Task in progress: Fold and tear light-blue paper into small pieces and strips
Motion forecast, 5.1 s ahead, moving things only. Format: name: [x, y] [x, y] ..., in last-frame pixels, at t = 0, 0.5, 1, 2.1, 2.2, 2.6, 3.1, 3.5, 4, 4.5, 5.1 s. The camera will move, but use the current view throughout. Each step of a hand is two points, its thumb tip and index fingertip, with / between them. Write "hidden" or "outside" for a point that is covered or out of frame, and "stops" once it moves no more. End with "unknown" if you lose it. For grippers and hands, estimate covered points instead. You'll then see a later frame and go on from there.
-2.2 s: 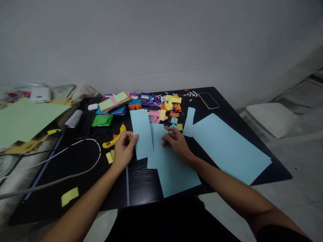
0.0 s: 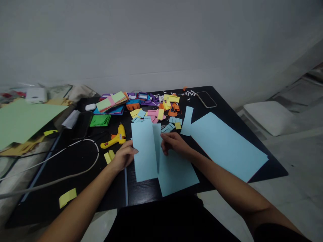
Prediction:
light-blue paper strip: [130, 158] [123, 172] [142, 173] [140, 168] [140, 168] [139, 174] [138, 172] [137, 173] [137, 172] [137, 173] [136, 175]
right hand: [160, 133]/[163, 147] [199, 172]/[188, 186] [158, 158]/[154, 156] [158, 137]/[156, 145] [156, 141]/[156, 145] [153, 149]/[154, 146] [152, 149]/[151, 142] [152, 153]/[150, 144] [152, 150]/[152, 145] stops

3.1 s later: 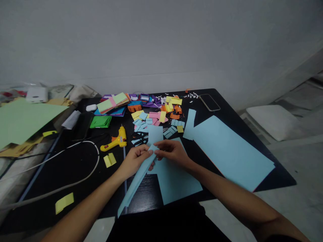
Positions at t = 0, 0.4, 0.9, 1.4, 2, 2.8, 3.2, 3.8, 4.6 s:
left hand: [155, 151]/[153, 156] [154, 149]/[152, 156] [153, 149]/[151, 155] [154, 151]/[147, 157] [154, 153]/[146, 156] [154, 154]/[150, 158] stops
right hand: [154, 153]/[153, 145] [153, 158]/[151, 148] [154, 155]/[154, 149] [153, 155]/[154, 150] [153, 156]/[154, 151] stops

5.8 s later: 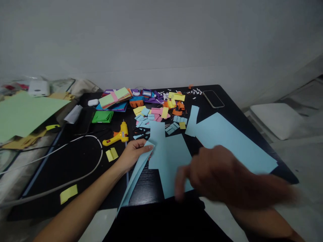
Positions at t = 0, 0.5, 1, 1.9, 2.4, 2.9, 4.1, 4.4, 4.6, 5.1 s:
light-blue paper strip: [136, 174] [137, 173] [138, 173] [137, 176] [138, 175] [142, 173] [156, 131] [146, 141] [158, 166] [166, 173]
left hand: [155, 146]/[150, 152] [154, 147]/[150, 152] [155, 146]/[150, 152] [156, 147]/[151, 152] [156, 145]/[152, 151] [152, 142]/[151, 148] [146, 139]/[142, 143] [131, 128]/[128, 133] [149, 141]/[143, 146] [157, 147]/[152, 152]

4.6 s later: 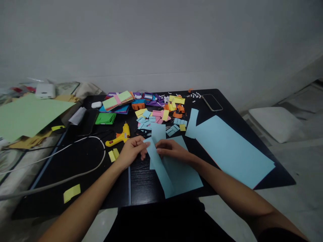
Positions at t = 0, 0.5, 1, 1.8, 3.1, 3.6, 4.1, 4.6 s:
light-blue paper strip: [159, 167] [167, 173] [168, 174] [171, 173] [173, 172] stops
left hand: [151, 142]/[145, 147] [158, 148]/[153, 153] [156, 151]/[155, 147] [156, 152]/[157, 148] stops

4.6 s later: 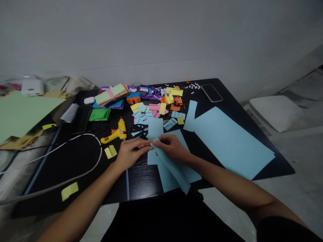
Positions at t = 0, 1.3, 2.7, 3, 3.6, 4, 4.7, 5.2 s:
light-blue paper strip: [171, 166] [167, 165] [148, 146] [153, 143] [156, 147] [159, 149] stops
left hand: [153, 148]/[155, 142] [147, 143]/[144, 147] [149, 152]/[152, 142] [144, 142]/[148, 139] [151, 145]/[153, 144] [154, 149]/[155, 148] [151, 162]/[160, 151] [155, 166]/[166, 153]
right hand: [152, 143]/[155, 148] [151, 142]/[156, 152] [155, 144]/[158, 148] [160, 130]/[155, 137] [165, 143]/[163, 140] [168, 146]/[165, 146] [178, 159]/[166, 152] [178, 157]/[169, 150]

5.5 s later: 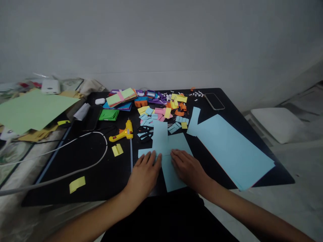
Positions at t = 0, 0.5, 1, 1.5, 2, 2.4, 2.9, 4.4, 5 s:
notched light-blue paper sheet: [174, 169] [174, 169] [174, 169] [174, 169] [174, 169] [174, 169] [174, 169] [182, 163] [183, 166]
long thin bluish stick: [132, 163] [132, 163] [132, 163] [132, 163] [132, 163] [132, 163] [117, 182] [124, 162] [124, 162]
left hand: [154, 166]/[161, 155] [144, 167]/[146, 156] [144, 167]/[146, 156] [145, 166]/[145, 156] [160, 156]/[158, 158] [149, 155]/[145, 157] [134, 154]/[139, 154] [153, 166]/[154, 158] [155, 154]/[158, 144]
right hand: [175, 160]/[169, 154] [160, 154]/[164, 153] [162, 153]/[165, 156] [190, 151]/[194, 157] [168, 153]/[169, 154] [168, 153]/[170, 154] [169, 153]/[169, 154] [183, 152]/[186, 155] [175, 153]/[175, 145]

